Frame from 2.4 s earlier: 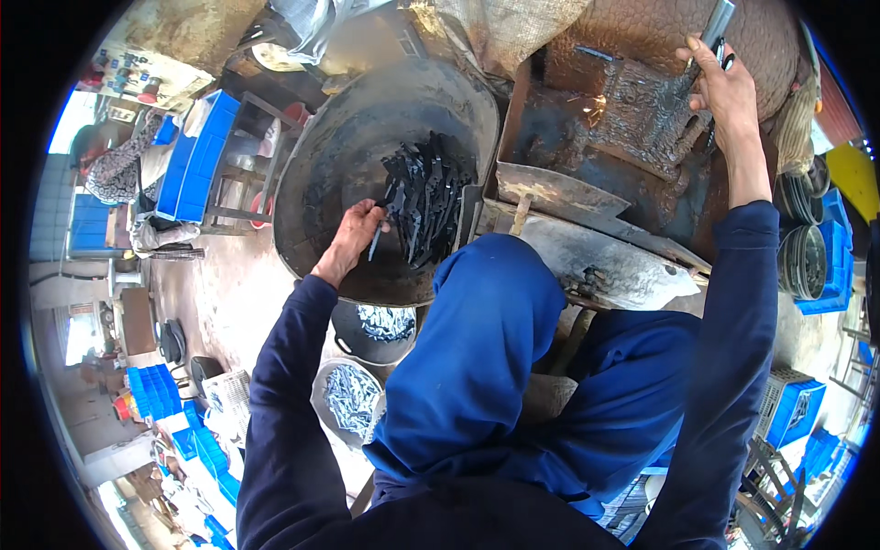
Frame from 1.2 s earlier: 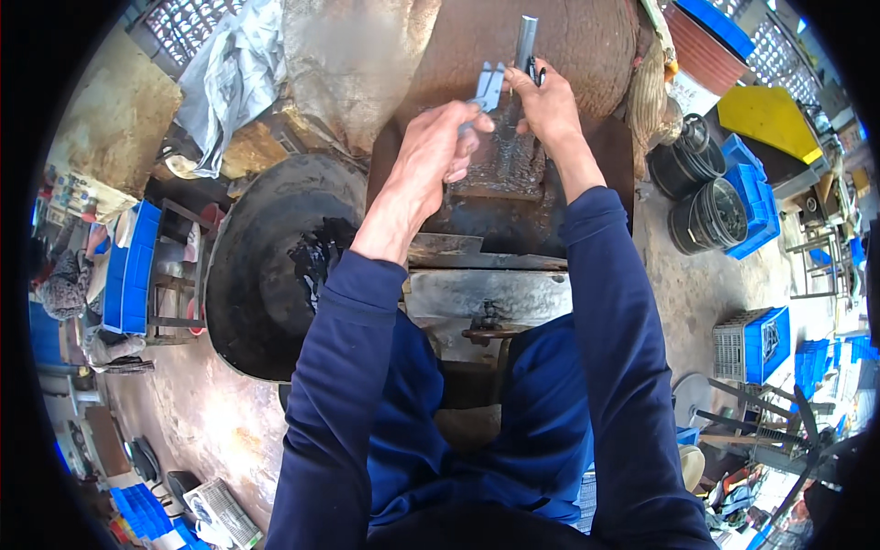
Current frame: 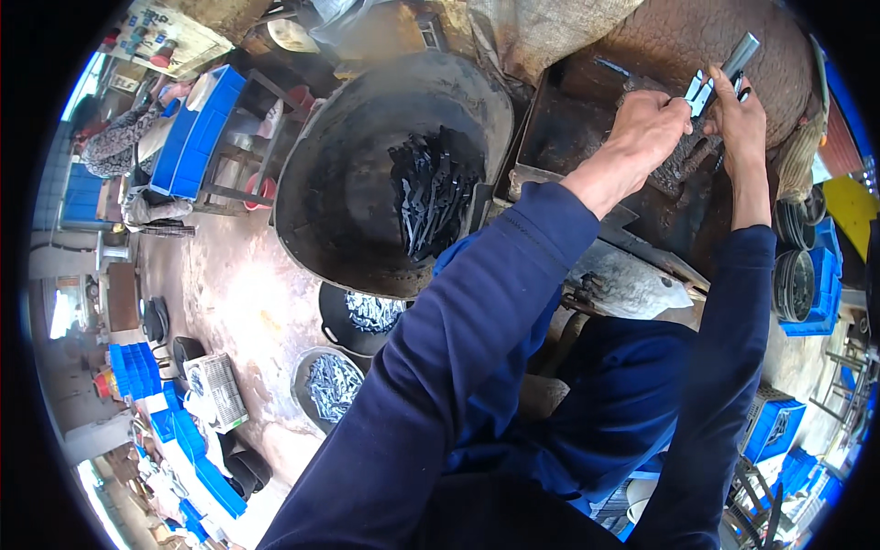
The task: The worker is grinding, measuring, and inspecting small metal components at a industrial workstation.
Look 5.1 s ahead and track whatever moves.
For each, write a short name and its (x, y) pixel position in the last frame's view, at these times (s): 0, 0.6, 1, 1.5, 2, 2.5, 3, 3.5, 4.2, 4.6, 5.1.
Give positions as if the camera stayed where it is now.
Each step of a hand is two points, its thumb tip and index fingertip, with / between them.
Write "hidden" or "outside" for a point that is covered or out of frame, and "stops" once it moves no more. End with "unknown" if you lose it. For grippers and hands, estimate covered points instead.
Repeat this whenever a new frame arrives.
steel lever handle with hinged clamp plate: (720, 80) (726, 78) (730, 135) (646, 293) (655, 296) (655, 296) (655, 296) (655, 296) (655, 296) (653, 291) (734, 135)
bunch of ground metal plier halves: (737, 96) (742, 93) (751, 151) (642, 287) (715, 223) (730, 208) (750, 229) (747, 246) (687, 291) (649, 293) (748, 153)
metal plier half: (613, 67) (613, 67) hidden hidden hidden (688, 159) (707, 190) (726, 197) hidden hidden hidden
metal plier half: (689, 96) (697, 95) (668, 80) (647, 118) (641, 126) (686, 136) (632, 139) (640, 151) (618, 71) stops
metal plier half: (698, 102) (706, 95) (676, 80) (646, 112) (632, 116) (691, 133) (624, 128) (626, 137) (589, 94) (590, 83) (624, 68)
left hand: (685, 113)/(685, 130) (707, 116)/(700, 127) (682, 101)/(678, 114) (648, 129)/(629, 128) (625, 131)/(614, 126) (694, 152)/(684, 164) (620, 139)/(615, 145) (627, 149)/(630, 143) (597, 105)/(579, 99) (590, 95)/(581, 91) (628, 82)/(615, 78)
right hand: (712, 66)/(711, 77) (716, 68)/(713, 77) (719, 126)/(713, 121) (651, 300)/(636, 271) (689, 215)/(681, 207) (726, 160)/(716, 153) (757, 183)/(733, 177) (776, 197)/(751, 188) (674, 284)/(671, 257) (643, 301)/(638, 269) (720, 120)/(722, 122)

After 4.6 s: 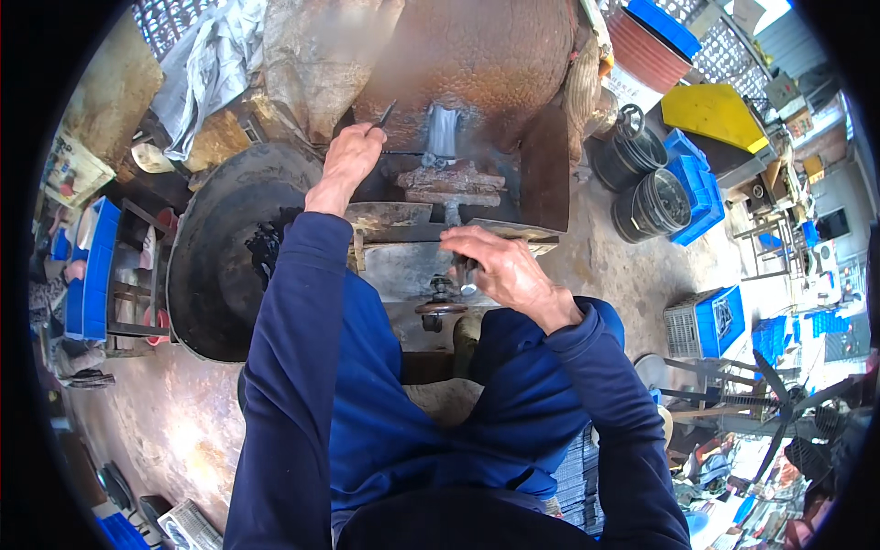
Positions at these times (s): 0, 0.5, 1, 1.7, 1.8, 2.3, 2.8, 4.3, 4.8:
steel lever handle with hinged clamp plate: (459, 250) (477, 101) (472, 72) (468, 74) (471, 77) (466, 75) (472, 75) (470, 82) (466, 81)
bunch of ground metal plier halves: (470, 258) (505, 108) (495, 66) (492, 71) (494, 79) stops
metal plier half: (378, 124) (392, 100) (397, 101) (254, 181) (251, 228) (275, 314) (282, 314) (278, 296) (259, 264)
metal plier half: hidden hidden hidden hidden hidden hidden hidden (285, 304) (264, 265)
left hand: (378, 134)/(375, 134) (395, 109)/(390, 111) (399, 108)/(398, 114) (259, 191)/(263, 195) (253, 239)/(254, 246) (292, 312)/(284, 315) (291, 327)/(285, 321) (287, 294)/(288, 294) (267, 272)/(269, 272)
right hand: (471, 268)/(449, 244) (466, 97)/(477, 99) (464, 59)/(470, 67) (470, 54)/(473, 59) (470, 55)/(473, 60) (469, 55)/(471, 62) (467, 52)/(478, 48) (471, 52)/(476, 56) (467, 51)/(472, 54)

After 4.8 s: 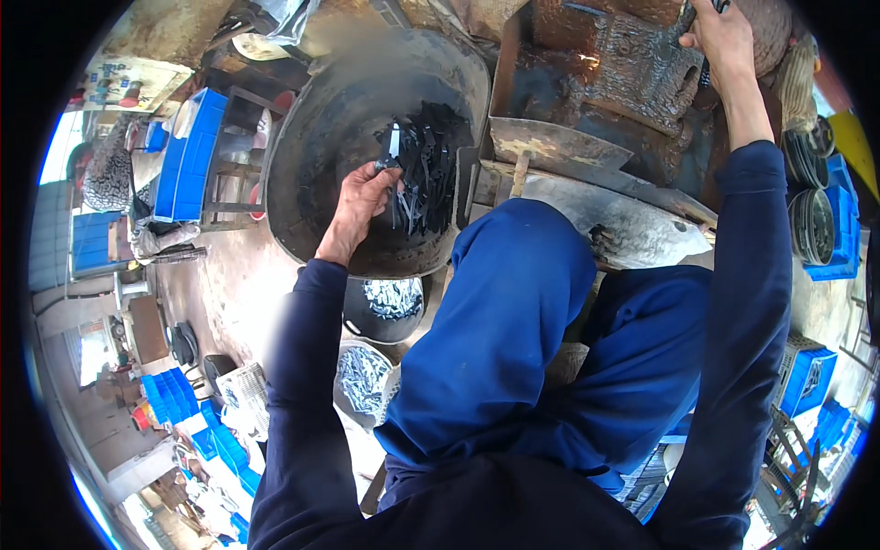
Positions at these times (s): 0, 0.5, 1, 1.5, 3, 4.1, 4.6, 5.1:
steel lever handle with hinged clamp plate: (689, 16) (696, 19) (692, 13) (694, 13) (704, 8) (693, 7) (730, 106) (657, 238)
bunch of ground metal plier halves: (714, 27) (720, 27) (713, 17) (715, 12) (715, 11) (713, 8) (742, 122) (659, 240)
metal plier half: (586, 10) (586, 10) (586, 10) (586, 10) (586, 10) (586, 10) (586, 10) (614, 35)
metal plier half: (388, 162) (404, 135) (409, 103) (430, 85) (637, 24) (627, 3) outside (606, 62)
metal plier half: (393, 165) (410, 138) (421, 103) (444, 86) (646, 26) (637, 5) outside (611, 60)
left hand: (397, 173)/(398, 173) (410, 144)/(411, 144) (405, 113)/(431, 121) (438, 101)/(436, 99) (646, 32)/(643, 57) (634, 12)/(636, 29) (610, 9)/(604, 16) (609, 73)/(595, 71)
right hand: outside outside outside outside outside outside (689, 108)/(687, 93) (667, 253)/(645, 220)

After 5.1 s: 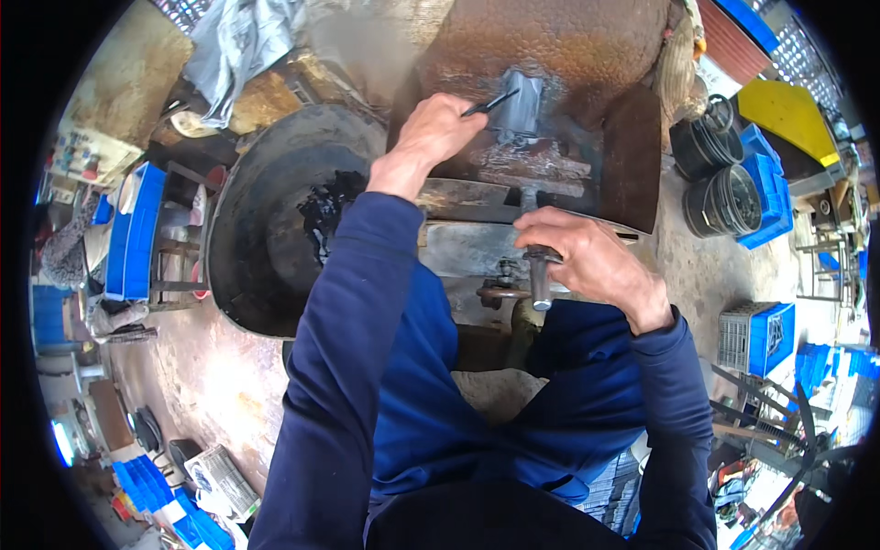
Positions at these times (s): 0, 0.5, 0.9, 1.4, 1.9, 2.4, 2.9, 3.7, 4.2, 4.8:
steel lever handle with hinged clamp plate: (536, 253) (536, 254) (536, 254) (536, 254) (536, 254) (536, 254) (538, 252) (564, 120) (554, 32) (554, 28)
bunch of ground metal plier halves: (545, 254) (594, 156) (589, 147) (600, 160) (610, 167) (601, 178) (569, 244) (580, 136) (573, 38) (575, 36)
metal plier half: (489, 82) (516, 104) (537, 123) (553, 136) (574, 132) (595, 144) hidden hidden hidden hidden
metal plier half: (480, 109) (481, 101) (507, 105) (465, 102) (496, 125) (485, 106) (480, 91) (472, 66) stops
metal plier half: (484, 106) (476, 96) (528, 102) (477, 98) (504, 121) (492, 101) (549, 77) outside outside (576, 547)
left hand: (482, 118)/(472, 119) (481, 113)/(475, 117) (530, 117)/(534, 128) (470, 114)/(467, 124) (487, 134)/(491, 129) (482, 111)/(481, 109) (534, 91)/(547, 106) outside unknown
right hand: (557, 264)/(527, 241) (560, 146)/(554, 145) (572, 100)/(563, 100) (587, 109)/(575, 120) (615, 104)/(593, 111) (630, 111)/(609, 118) (559, 249)/(539, 224) (545, 130)/(548, 117) (548, 27)/(554, 32) (542, 26)/(544, 31)

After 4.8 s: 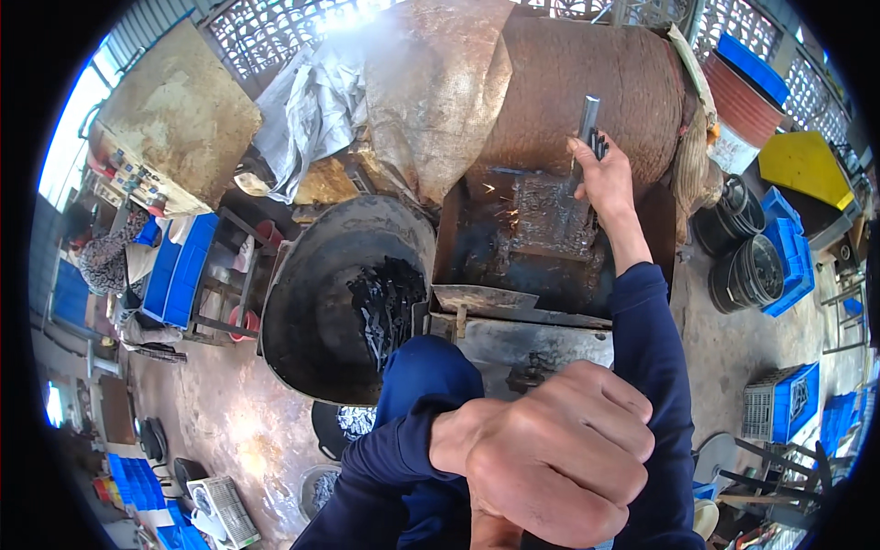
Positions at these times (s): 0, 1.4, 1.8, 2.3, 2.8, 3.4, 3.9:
metal plier half: (539, 542) (505, 150) (505, 174) (551, 173) (552, 170) stops
left hand: outside/(599, 500) (504, 160)/(514, 168) (506, 185)/(511, 195) (547, 184)/(548, 184) (550, 183)/(552, 187) stops
right hand: (571, 141)/(573, 144) (569, 136)/(574, 138) (567, 136)/(575, 131) (575, 136)/(578, 132) stops

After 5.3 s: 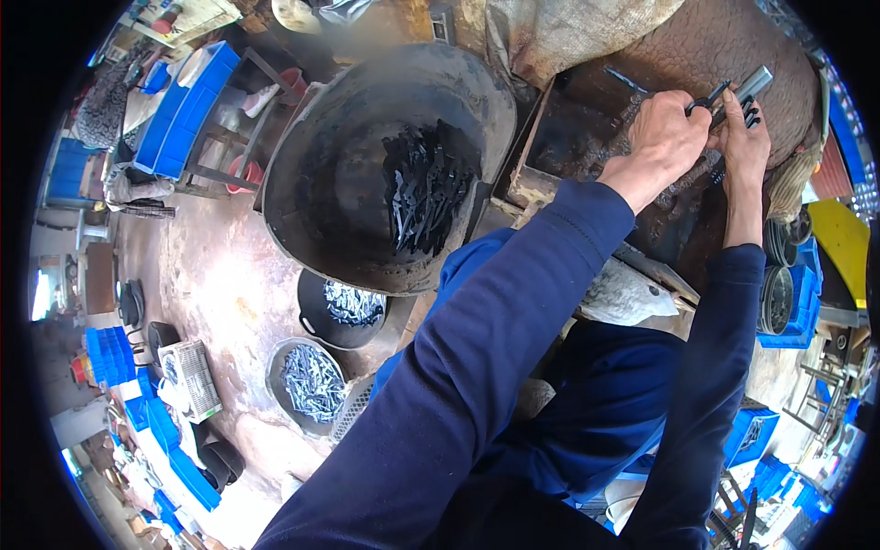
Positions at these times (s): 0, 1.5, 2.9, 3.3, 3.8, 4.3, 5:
steel lever handle with hinged clamp plate: (732, 107) (646, 305) (646, 305) (646, 305) (646, 305) (643, 301) (737, 140)
bunch of ground metal plier halves: (747, 124) (705, 255) (729, 252) (721, 250) (737, 264) (638, 297) (742, 158)
metal plier half: (627, 81) hidden (695, 195) (694, 192) hidden hidden hidden
metal plier half: (701, 104) (626, 150) (627, 158) (630, 157) (631, 160) (627, 154) (627, 154)
left hand: (698, 114)/(690, 125) (614, 158)/(604, 151) (615, 159)/(620, 158) (616, 160)/(624, 157) (635, 152)/(629, 145) (629, 119)/(624, 113) (658, 85)/(656, 82)
right hand: (724, 90)/(724, 88) (679, 247)/(672, 238) (759, 206)/(744, 207) (758, 209)/(742, 202) (758, 216)/(745, 222) (635, 309)/(629, 276) (720, 124)/(720, 129)

